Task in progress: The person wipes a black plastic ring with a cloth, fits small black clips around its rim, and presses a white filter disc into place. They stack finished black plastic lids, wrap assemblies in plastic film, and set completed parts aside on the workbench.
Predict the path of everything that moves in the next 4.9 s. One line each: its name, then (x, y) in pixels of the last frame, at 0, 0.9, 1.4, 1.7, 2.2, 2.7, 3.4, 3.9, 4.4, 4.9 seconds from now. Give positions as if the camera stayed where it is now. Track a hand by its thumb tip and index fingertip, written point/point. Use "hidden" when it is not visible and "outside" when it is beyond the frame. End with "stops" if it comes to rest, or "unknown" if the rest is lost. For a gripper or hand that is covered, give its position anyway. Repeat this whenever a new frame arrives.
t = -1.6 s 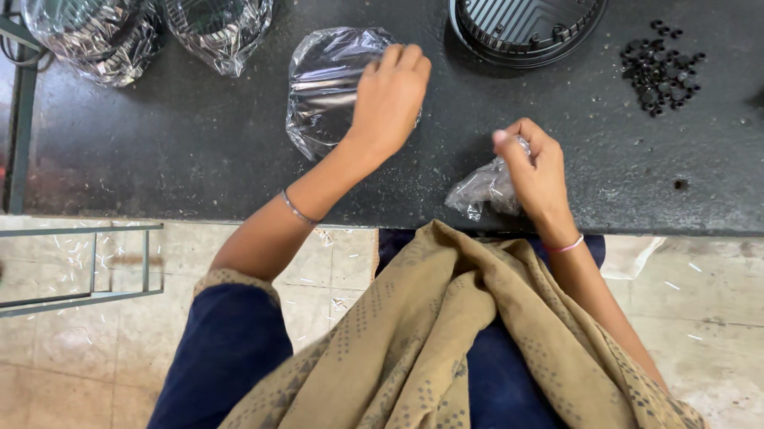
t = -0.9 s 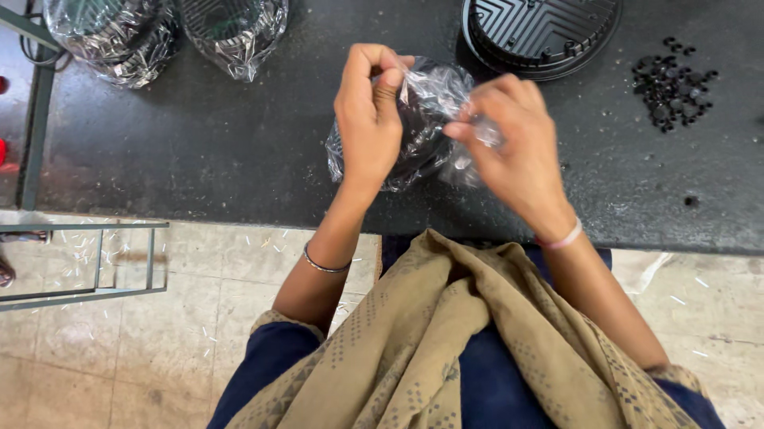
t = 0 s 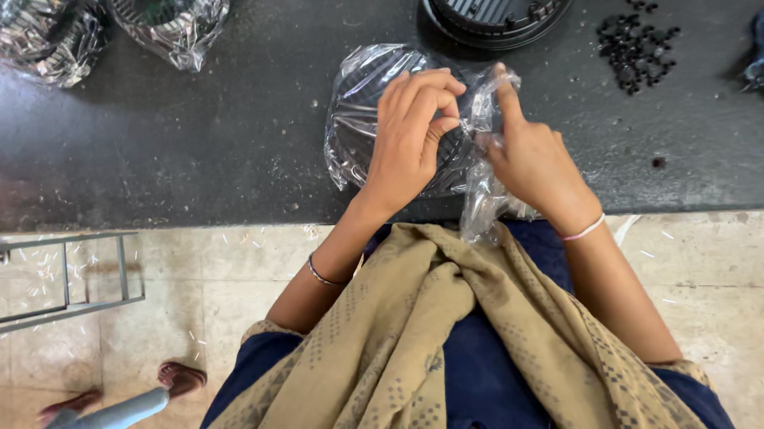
black ribbed round lid: (394, 119) (415, 120) (410, 125) (396, 139) (381, 73) (345, 3) stops
clear plastic bag: (400, 117) (439, 123) (428, 123) (400, 136) (291, 150) (342, 145) (657, 204) hidden hidden hidden
crumpled clear plastic film: (487, 200) (551, 172) (504, 185) (490, 196) (430, 143) (398, 103) (660, 211) hidden hidden hidden
left hand: (451, 116)/(447, 113) (357, 77)/(344, 71) (344, 84)/(350, 86) (298, 98)/(305, 101) (252, 141)/(214, 115) (332, 142)/(333, 125) (501, 209)/(521, 163) (486, 184)/(496, 167) (487, 187)/(499, 169) (494, 184)/(505, 167)
right hand: (482, 143)/(504, 73) (562, 108)/(549, 112) (487, 125)/(500, 128) (477, 140)/(481, 144) (449, 88)/(448, 99) (407, 64)/(407, 58) (675, 250)/(679, 207) (615, 200)/(616, 198) (557, 182)/(557, 179) (547, 183)/(548, 179)

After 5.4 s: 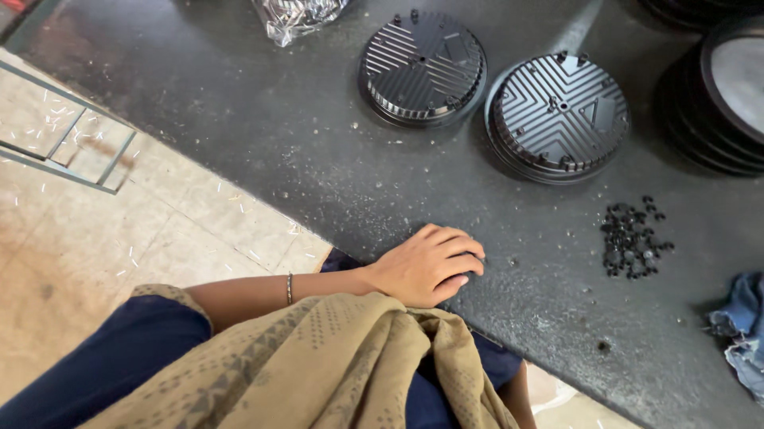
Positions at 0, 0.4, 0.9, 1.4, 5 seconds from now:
black ribbed round lid: (423, 68) (410, 63) (390, 75) (293, 74) (295, 105)
left hand: (461, 280)/(479, 269) (491, 65)/(499, 45) (457, 76)/(455, 67) (366, 63)/(367, 59) unknown
right hand: (519, 318)/(523, 315) (531, 322)/(537, 319) (542, 355)/(550, 348) (569, 394)/(574, 387) (638, 321)/(633, 318)

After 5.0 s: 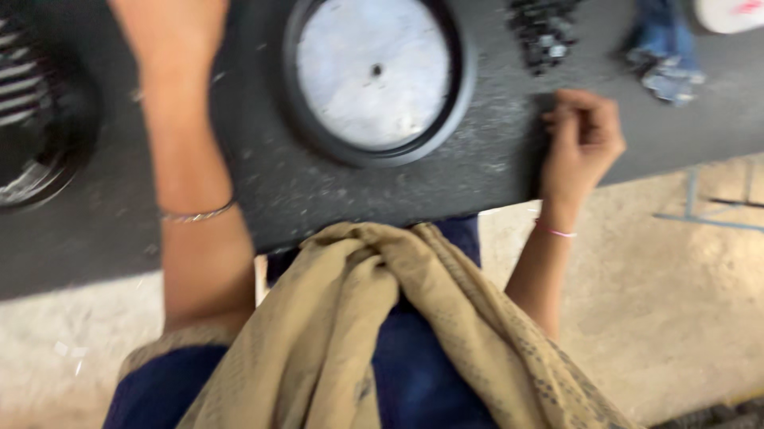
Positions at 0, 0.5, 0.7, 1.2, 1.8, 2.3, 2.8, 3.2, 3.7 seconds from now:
black ribbed lid with white inner disc: (376, 72) (376, 72) (376, 72) (380, 70) (386, 74) (386, 75) (385, 69) (383, 62) (382, 34)
blue denim cloth: (663, 50) (663, 50) (646, 15) (528, 118) (455, 118) (455, 96) (451, 107) (466, 173) (468, 119)
right hand: (567, 98)/(563, 98) (667, 44)/(667, 36) (657, 12)/outside (549, 76)/(547, 60) (483, 115)/(458, 102) (478, 113)/(453, 97) (476, 124)/(452, 110) (473, 145)/(470, 133) (482, 49)/(483, 42)

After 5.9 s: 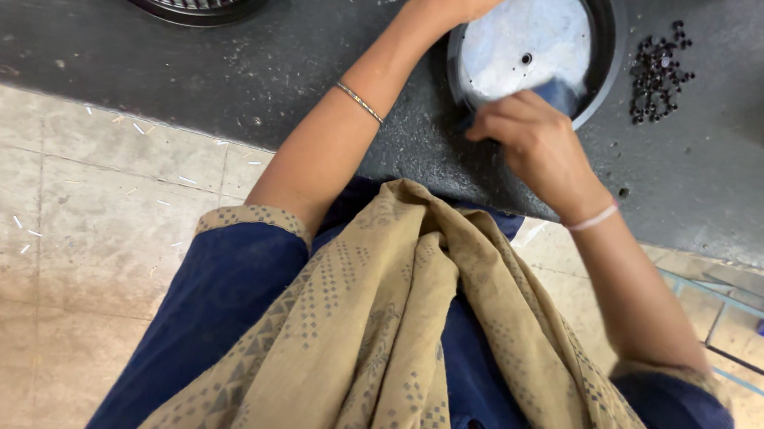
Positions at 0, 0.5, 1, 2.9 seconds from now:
blue denim cloth: (547, 100) (545, 186) (483, 196) hidden
right hand: (508, 129)/(480, 132) (568, 182)/(550, 182) (488, 185)/(483, 178) unknown

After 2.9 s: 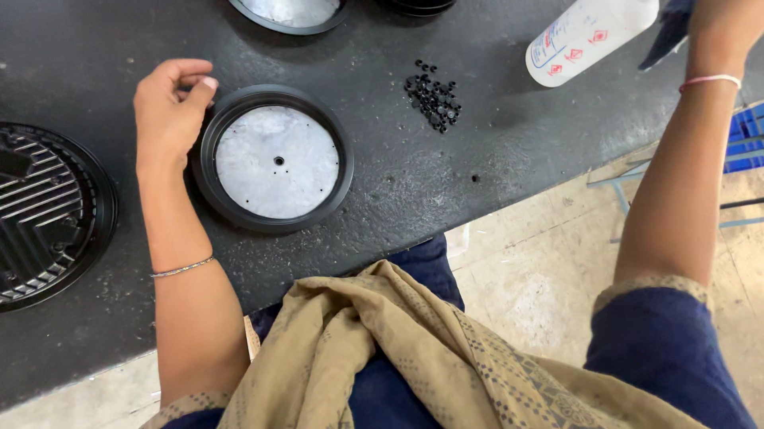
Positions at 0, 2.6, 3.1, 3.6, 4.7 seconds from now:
black ribbed lid with white inner disc: (276, 158) (267, 164) (276, 160) (282, 157) (286, 145)
blue denim cloth: hidden hidden (353, 170) (336, 111) (252, 76)
left hand: (213, 84)/(209, 66) (257, 91)/(240, 89) unknown

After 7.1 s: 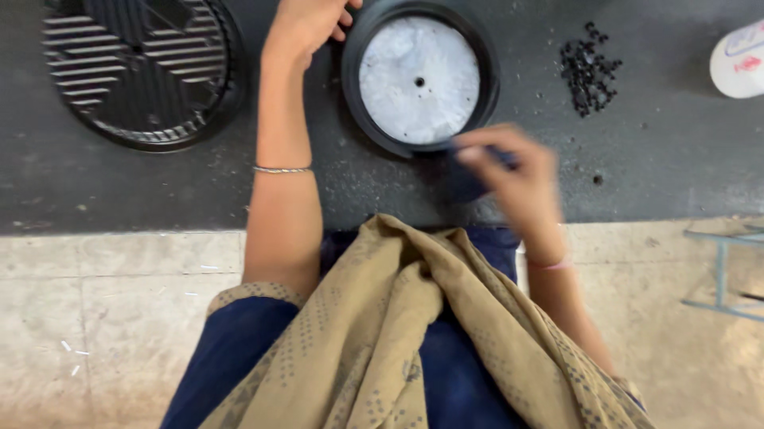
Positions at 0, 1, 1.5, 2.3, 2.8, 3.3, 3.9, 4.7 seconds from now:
black ribbed lid with white inner disc: (419, 80) (416, 75) (426, 79) (418, 69) (419, 69) (423, 68) (436, 63) (441, 61)
blue denim cloth: (475, 169) (700, 74) stops
small black clip: hidden hidden hidden hidden hidden hidden (578, 7) (441, 49)
left hand: outside outside outside/(396, 8) outside/(387, 15) outside/(386, 14) outside/(388, 13) outside/(399, 7) outside/(383, 21)
right hand: (471, 152)/(468, 141) (420, 150)/(404, 128) (507, 65)/(491, 58) (599, 25)/(603, 13) (582, 28)/(591, 19) (591, 26)/(600, 13) (579, 16)/(580, 4) (448, 59)/(445, 42)

